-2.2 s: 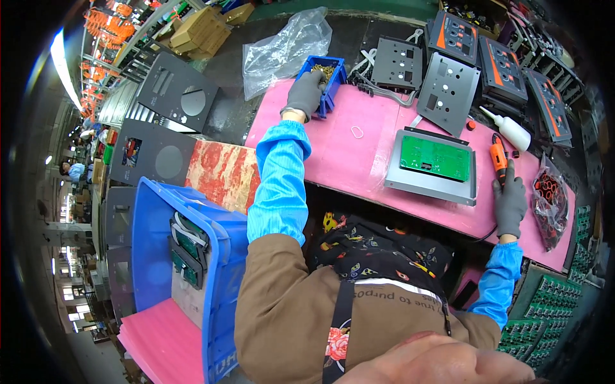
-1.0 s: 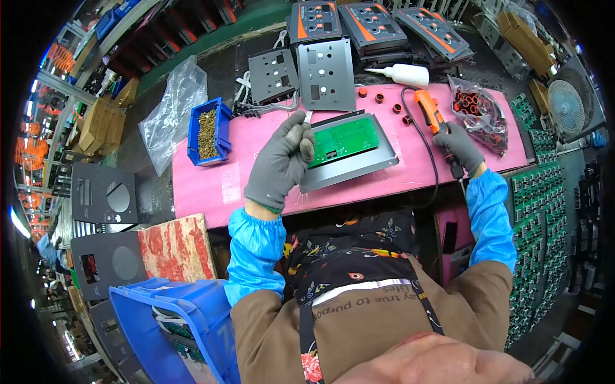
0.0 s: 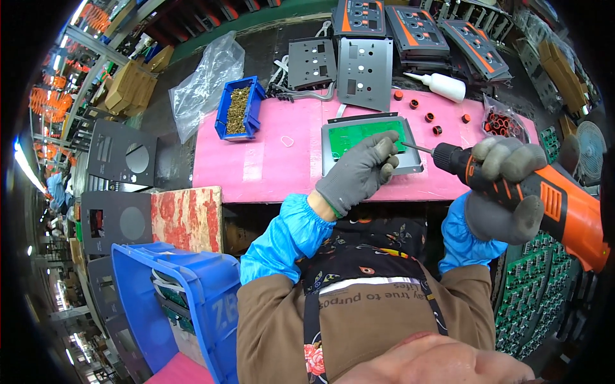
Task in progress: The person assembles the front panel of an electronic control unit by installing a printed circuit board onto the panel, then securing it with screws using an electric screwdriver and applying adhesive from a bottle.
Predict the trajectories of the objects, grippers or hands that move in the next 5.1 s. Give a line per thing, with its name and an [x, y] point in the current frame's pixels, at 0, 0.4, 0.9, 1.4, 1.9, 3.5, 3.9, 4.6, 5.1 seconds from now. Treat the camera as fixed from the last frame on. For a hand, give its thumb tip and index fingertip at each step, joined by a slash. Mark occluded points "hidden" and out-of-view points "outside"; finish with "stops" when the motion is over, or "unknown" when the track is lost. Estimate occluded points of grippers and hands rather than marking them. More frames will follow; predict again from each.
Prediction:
orange electric screwdriver: [527, 192] [521, 195] [515, 196] [518, 161] [494, 111] [505, 134] [493, 86] [451, 51] [475, 71]
left hand: [386, 134]/[396, 136] [383, 129]/[395, 134] [384, 131]/[394, 134] [366, 124]/[373, 119] [367, 114]/[376, 115] [365, 101]/[381, 120] [369, 127]/[373, 111] [364, 111]/[377, 110] [371, 109]/[380, 114]
right hand: [528, 213]/[516, 167] [525, 229]/[509, 173] [521, 230]/[503, 179] [510, 153]/[512, 112] [467, 100]/[484, 68] [508, 131]/[487, 95] [474, 70]/[483, 48] [425, 55]/[428, 37] [449, 63]/[455, 37]

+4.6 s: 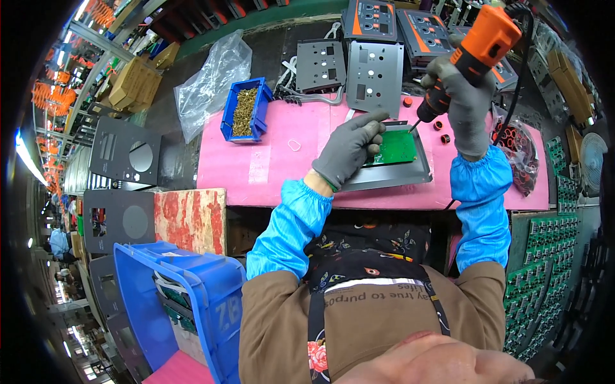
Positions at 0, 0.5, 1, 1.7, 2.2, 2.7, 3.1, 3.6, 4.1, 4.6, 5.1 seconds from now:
orange electric screwdriver: [466, 63] [491, 87] [505, 132] [462, 92] [393, 71] [339, 50] [347, 55] [499, 152] [485, 152] [474, 155] [473, 155]
left hand: [375, 119]/[387, 117] [381, 116]/[390, 121] [360, 105]/[378, 127] [350, 128]/[368, 136] [380, 149]/[391, 143] [385, 148]/[393, 140] [381, 139]/[390, 139] [354, 129]/[369, 132] [338, 130]/[363, 138] [332, 132]/[355, 138] [331, 140]/[353, 147]
right hand: [441, 66]/[444, 47] [466, 78]/[472, 50] [503, 121]/[515, 66] [443, 78]/[451, 41] [373, 65]/[388, 33] [318, 70]/[323, 43] [332, 70]/[337, 53] [515, 160]/[514, 84] [496, 165]/[512, 73] [482, 167]/[496, 67] [495, 180]/[500, 70]

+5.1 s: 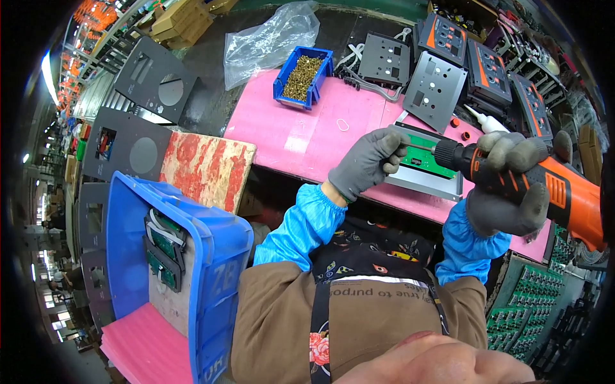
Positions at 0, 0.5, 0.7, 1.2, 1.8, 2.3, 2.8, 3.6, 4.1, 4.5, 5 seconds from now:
orange electric screwdriver: [527, 180] [488, 124] [479, 118] [460, 96] [552, 149] [500, 174] [494, 177] [496, 191] stops
grey ribbon cable: [377, 89] [377, 89] [377, 89] [377, 89] [377, 89] [377, 89] [370, 82] [393, 80] [429, 102] [418, 118] [414, 116]
left hand: [392, 131]/[404, 145] [394, 137]/[387, 134] [397, 141]/[389, 140] [398, 139]/[393, 136] [357, 89]/[343, 87] [329, 56]/[320, 47] [337, 61]/[338, 57] [378, 49]/[382, 34] [425, 96]/[455, 57] [399, 172]/[419, 128] [405, 173]/[421, 132]
right hand: [540, 203]/[558, 127] [470, 118]/[484, 78] [458, 115]/[473, 76] [415, 109]/[419, 103] [544, 138]/[533, 124] [491, 185]/[509, 169] [496, 179]/[509, 166] [436, 90]/[442, 72] [431, 93]/[424, 89] [425, 160]/[427, 158] [428, 160]/[430, 157]

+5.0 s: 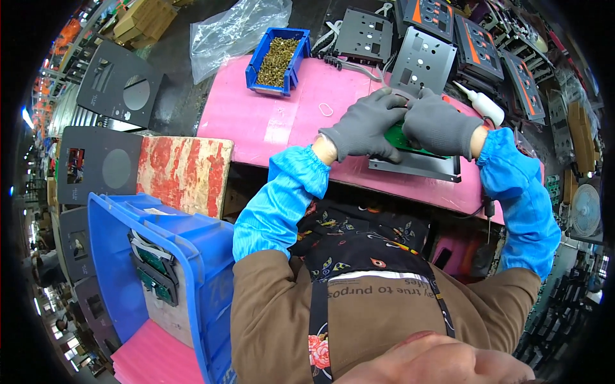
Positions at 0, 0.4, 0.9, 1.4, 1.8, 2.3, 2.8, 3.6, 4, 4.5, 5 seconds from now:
white glue bottle: [485, 108] [485, 108] [485, 108] [476, 99] [474, 102] [491, 118] [431, 206] [428, 204] [428, 207] [424, 207] [428, 204]
grey ribbon cable: [404, 95] [406, 95] [415, 123] [422, 115] stops
left hand: [397, 157]/[412, 112] [397, 158]/[409, 113] [390, 154]/[404, 113] stops
right hand: [421, 141]/[422, 138] [420, 148]/[419, 139] [415, 124]/[416, 105] [479, 110]/[483, 95] [471, 114]/[474, 98] [487, 136]/[496, 109] [437, 213]/[425, 196] [434, 208]/[421, 199] [436, 207]/[418, 203] [434, 205]/[414, 203] [442, 205]/[419, 201]

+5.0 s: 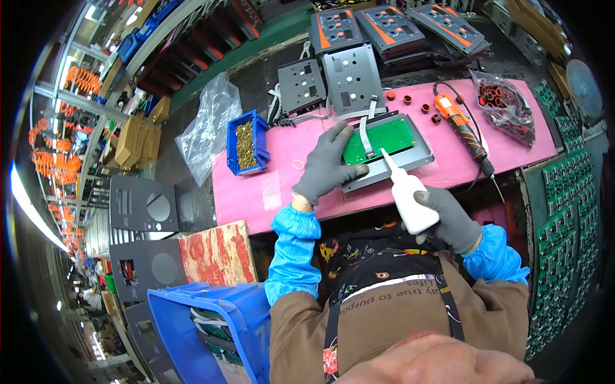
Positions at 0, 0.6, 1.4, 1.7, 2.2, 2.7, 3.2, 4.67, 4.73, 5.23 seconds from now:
grey front panel with green circuit board: [382, 149] [381, 152] [295, 173] [299, 190] [312, 182] stops
white glue bottle: [411, 199] [424, 74] [430, 73] stops
grey ribbon cable: [363, 128] [363, 128] [336, 148] [334, 150] [333, 134] [319, 127] stops
left hand: [364, 172]/[351, 130] [342, 182]/[343, 179] [311, 204]/[305, 195] [330, 209]/[327, 199] [290, 186]/[288, 177] [293, 190]/[289, 182] [300, 188]/[299, 180] [339, 170]/[357, 160] [352, 173]/[358, 162] [347, 196]/[358, 187]
right hand: [423, 192]/[406, 199] [436, 84]/[422, 59] [402, 161]/[394, 142] [344, 199]/[337, 189] [329, 184]/[333, 180] [333, 165]/[327, 158] [407, 114]/[411, 97] [343, 158]/[349, 144] [338, 172]/[342, 157] [356, 199]/[338, 180]

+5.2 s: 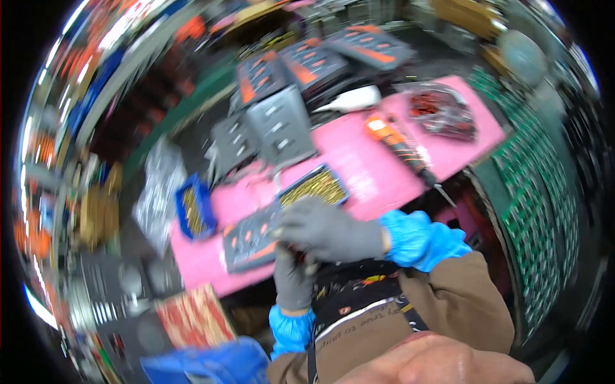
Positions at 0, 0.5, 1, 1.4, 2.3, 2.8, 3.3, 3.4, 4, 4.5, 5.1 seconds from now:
orange and black knob: hidden [301, 253] [274, 225] [276, 225] [273, 231] [265, 235] stops
orange and black knob: hidden hidden hidden hidden hidden [303, 265] [258, 234] [260, 232] [263, 230] [262, 235] [254, 236]
left hand: [293, 246]/[302, 234] [287, 255]/[315, 248] [282, 251]/[300, 250] [283, 250]/[301, 251] [287, 261]/[304, 254] [288, 270]/[298, 252] [274, 256]/[289, 252] [270, 252]/[285, 249] [272, 250]/[285, 246] [271, 252]/[284, 246] [258, 267]/[280, 250]
right hand: [301, 248]/[279, 234] [302, 254]/[282, 248] [285, 225]/[268, 224] [285, 226]/[272, 225] [284, 233]/[270, 231] [292, 267]/[271, 259] [265, 241]/[251, 240] [260, 233]/[249, 233] [267, 230]/[254, 229] [266, 237]/[256, 234] [293, 278]/[285, 277]

